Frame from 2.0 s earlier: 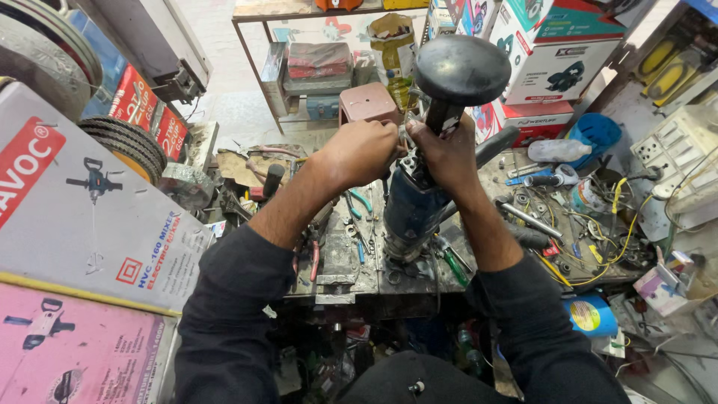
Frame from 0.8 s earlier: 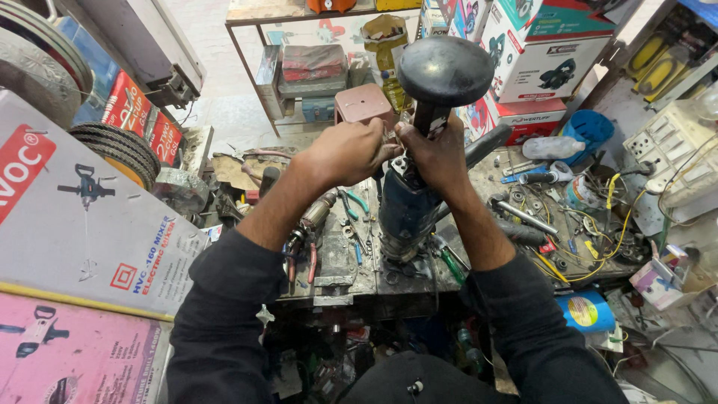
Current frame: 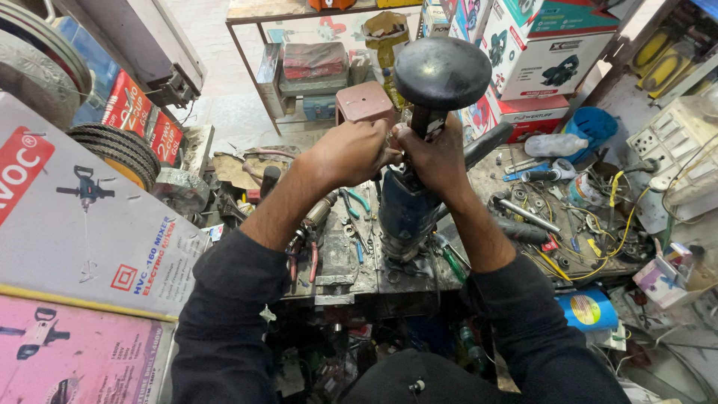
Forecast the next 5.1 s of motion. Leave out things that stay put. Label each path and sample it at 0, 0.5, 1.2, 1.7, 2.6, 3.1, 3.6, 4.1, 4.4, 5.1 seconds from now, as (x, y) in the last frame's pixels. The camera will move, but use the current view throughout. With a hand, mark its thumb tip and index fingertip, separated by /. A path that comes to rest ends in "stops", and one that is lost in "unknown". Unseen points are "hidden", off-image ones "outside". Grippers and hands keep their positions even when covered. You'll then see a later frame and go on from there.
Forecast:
left hand: (387, 155)/(372, 142) (384, 153)/(371, 149) (395, 165)/(395, 135) (387, 157)/(371, 143) (378, 172)/(376, 155) (379, 171)/(383, 154) (383, 170)/(387, 151) (381, 168)/(390, 151) (390, 155)/(372, 147) (379, 167)/(388, 160)

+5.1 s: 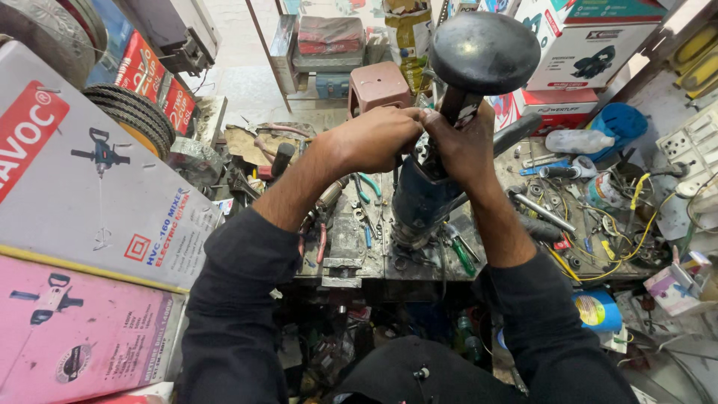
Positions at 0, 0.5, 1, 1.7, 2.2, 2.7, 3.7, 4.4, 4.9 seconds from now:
slim dark wrench: hidden (398, 166) (394, 152) (389, 132) (383, 135) (397, 144) (398, 163) stops
left hand: (396, 152)/(405, 145) (400, 150)/(413, 139) (422, 101)/(411, 132) (401, 115)/(402, 124) (396, 109)/(400, 130) (420, 124)/(391, 121) (406, 142)/(392, 137) (405, 156)/(417, 120) (413, 143)/(403, 131)

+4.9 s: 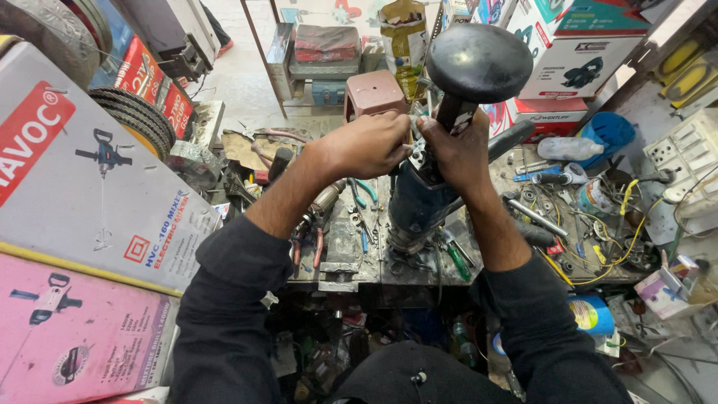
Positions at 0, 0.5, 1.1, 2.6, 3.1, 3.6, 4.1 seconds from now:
slim dark wrench: (393, 168) (391, 168) (390, 165) (389, 151) (385, 152) (387, 153) (381, 160)
left hand: (410, 148)/(400, 136) (398, 152)/(383, 136) (390, 163)/(393, 148) (392, 111)/(393, 135) (372, 108)/(375, 150) (371, 105)/(379, 145) (363, 126)/(383, 150)
right hand: (422, 120)/(434, 123) (421, 121)/(432, 125) (417, 122)/(430, 120) (412, 125)/(423, 115) (407, 127)/(420, 126) (411, 121)/(427, 114) (415, 126)/(427, 124)

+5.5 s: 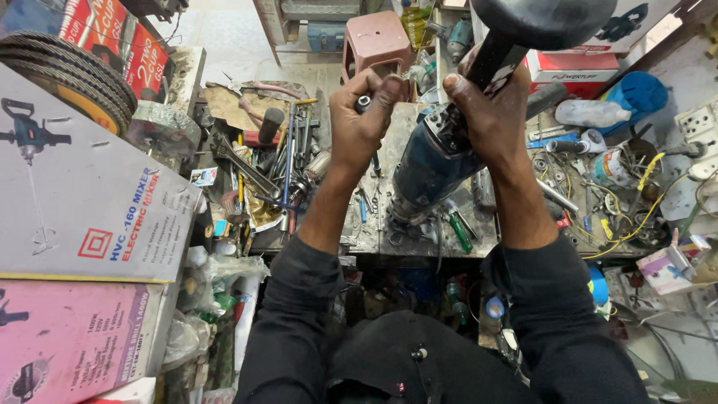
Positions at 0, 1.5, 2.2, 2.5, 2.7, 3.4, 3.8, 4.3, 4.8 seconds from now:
blue electric mixer drill: (449, 137) (408, 125) (400, 126) (407, 126) (401, 130) (381, 129) (382, 127) (383, 135) (378, 137)
grey cordless drill: (561, 210) (561, 210) (561, 210) (561, 210) (561, 210) (561, 210) (561, 210) (552, 182) (503, 188)
left hand: (398, 79)/(389, 105) (429, 94)/(414, 86) (418, 94)/(410, 82) (422, 94)/(416, 81) (415, 95)/(410, 85) (388, 101)/(381, 94) (385, 99)/(377, 93) (382, 111)/(375, 97) (378, 113)/(371, 102)
right hand: (447, 81)/(469, 84) (398, 220)/(407, 217) (425, 225)/(429, 228) (448, 221)/(449, 224) (462, 221)/(462, 222) (442, 232)/(447, 221) (460, 227)/(466, 220) (485, 196)/(490, 171) (454, 201)/(467, 176)

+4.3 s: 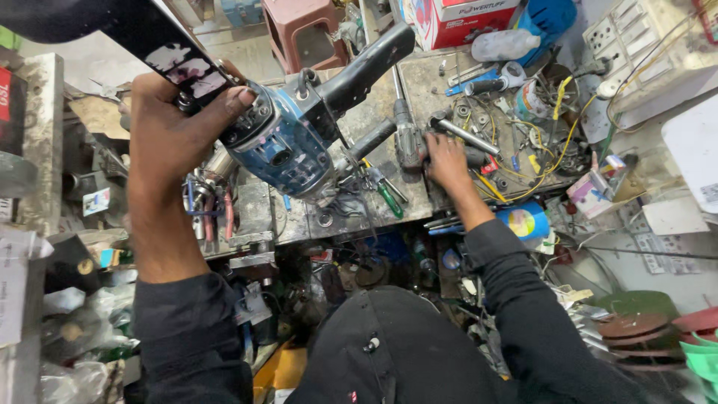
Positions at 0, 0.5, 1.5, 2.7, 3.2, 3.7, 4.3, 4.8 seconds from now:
blue electric mixer drill: (256, 123) (246, 129) (253, 130) hidden (287, 117) (290, 106) (250, 133) (238, 133)
grey cordless drill: (426, 146) (401, 157) (399, 155) (399, 155) (399, 155) (399, 155) (398, 147) (389, 117)
right hand: (424, 155)/(423, 128) (393, 166)/(400, 138) (491, 114)/(497, 113) (498, 98)/(523, 111) (507, 104)/(498, 110) (496, 122)/(502, 121) (402, 164)/(410, 129) (388, 135)/(396, 106)

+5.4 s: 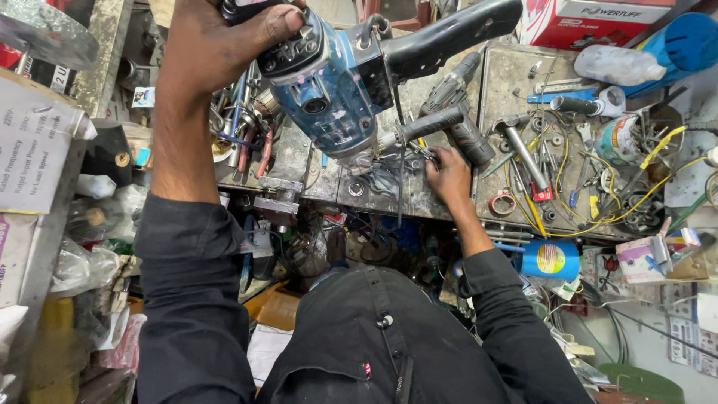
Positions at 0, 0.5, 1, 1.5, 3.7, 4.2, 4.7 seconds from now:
blue electric mixer drill: (301, 62) (302, 64) (307, 71) (338, 68) hidden hidden (386, 2)
steel socket bit: (435, 162) (450, 163) (464, 163) stops
dirty grey rag: (384, 180) (384, 180) (384, 180) (384, 180) (380, 161) (390, 140) (387, 149)
left hand: (290, 26)/(283, 5) (291, 26)/(280, 13) (299, 32)/(287, 19) (340, 31)/(327, 15) unknown
right hand: (422, 158)/(426, 142) (429, 157)/(431, 147) (408, 188)/(401, 180) (432, 153)/(436, 140) (383, 171)/(378, 157) (368, 143)/(370, 141) (368, 152)/(378, 140)

